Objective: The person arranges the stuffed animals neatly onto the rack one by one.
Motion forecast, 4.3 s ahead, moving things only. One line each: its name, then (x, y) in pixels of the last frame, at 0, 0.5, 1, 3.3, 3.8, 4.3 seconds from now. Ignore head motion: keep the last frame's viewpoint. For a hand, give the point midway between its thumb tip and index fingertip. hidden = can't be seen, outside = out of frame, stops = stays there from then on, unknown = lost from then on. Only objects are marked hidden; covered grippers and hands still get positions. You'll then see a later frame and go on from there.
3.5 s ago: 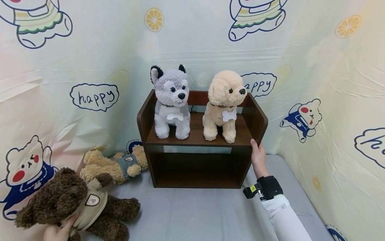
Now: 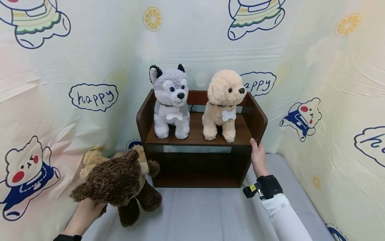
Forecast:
dark brown teddy bear: hidden (130, 182) (137, 179) hidden (173, 168) (175, 168)

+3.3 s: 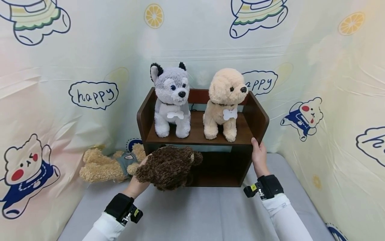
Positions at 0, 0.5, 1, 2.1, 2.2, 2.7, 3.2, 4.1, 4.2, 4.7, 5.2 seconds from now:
dark brown teddy bear: hidden (174, 168) (176, 167) (180, 165) (181, 164) (184, 163) (183, 161) stops

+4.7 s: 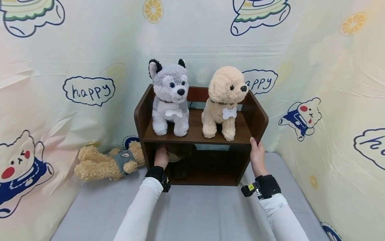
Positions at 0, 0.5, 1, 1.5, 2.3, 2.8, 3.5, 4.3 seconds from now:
left hand: (160, 149) (160, 147) (164, 149) (166, 156) (171, 160) (169, 170) (166, 178) (156, 185)

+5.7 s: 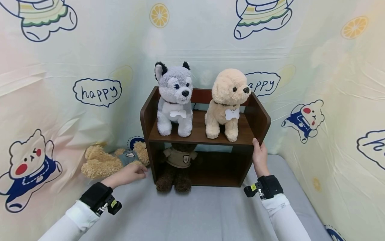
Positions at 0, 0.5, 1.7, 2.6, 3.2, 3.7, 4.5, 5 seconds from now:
left hand: (141, 175) (140, 169) (135, 150) (128, 139) (127, 138) (126, 144) (127, 154) (130, 161)

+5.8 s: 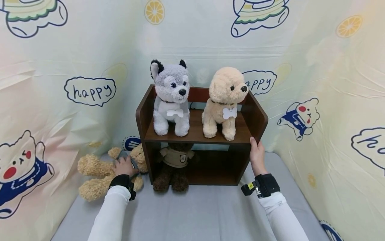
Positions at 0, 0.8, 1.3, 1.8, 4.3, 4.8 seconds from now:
tan teddy bear in blue shirt: (115, 171) (113, 175) (110, 178) (110, 179) hidden hidden
left hand: (128, 164) (125, 165) (121, 168) (119, 169) unknown

